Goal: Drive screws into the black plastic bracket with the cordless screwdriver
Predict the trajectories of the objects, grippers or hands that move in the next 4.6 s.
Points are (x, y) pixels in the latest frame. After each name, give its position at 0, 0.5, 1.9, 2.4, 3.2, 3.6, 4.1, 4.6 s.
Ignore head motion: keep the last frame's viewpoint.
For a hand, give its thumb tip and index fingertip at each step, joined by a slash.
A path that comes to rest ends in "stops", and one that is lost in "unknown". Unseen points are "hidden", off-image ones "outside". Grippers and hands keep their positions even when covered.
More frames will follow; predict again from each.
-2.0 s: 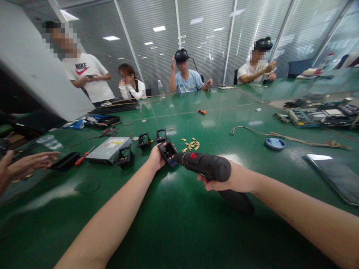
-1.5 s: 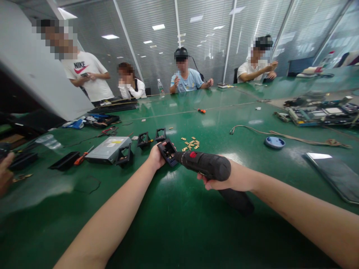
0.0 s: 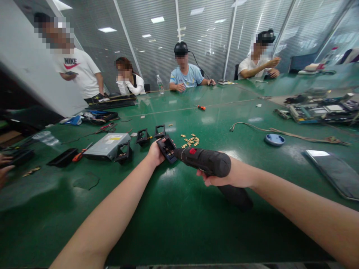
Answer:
right hand: (206, 187)/(194, 168) (206, 187)/(197, 170) (206, 185)/(198, 171) (206, 186)/(200, 174) (207, 186)/(199, 170) (207, 187)/(197, 169) (206, 186)/(198, 170) (206, 187)/(199, 173)

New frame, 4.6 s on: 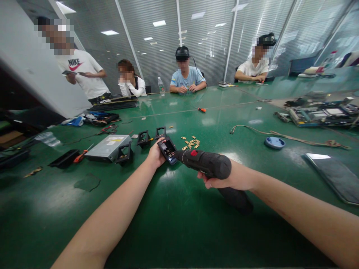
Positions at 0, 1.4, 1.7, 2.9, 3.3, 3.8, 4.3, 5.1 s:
right hand: (207, 189)/(199, 176) (205, 192)/(190, 163) (206, 191)/(192, 166) (206, 189)/(198, 172) (208, 189)/(200, 175) (206, 189)/(198, 173) (206, 189)/(199, 176) (212, 191)/(196, 172)

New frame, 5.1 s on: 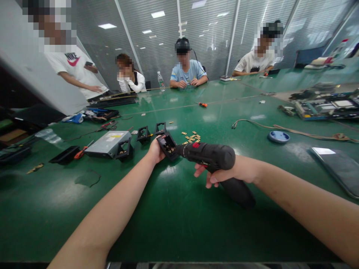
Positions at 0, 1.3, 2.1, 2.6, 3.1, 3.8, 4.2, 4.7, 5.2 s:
right hand: (213, 186)/(196, 168) (211, 185)/(202, 171) stops

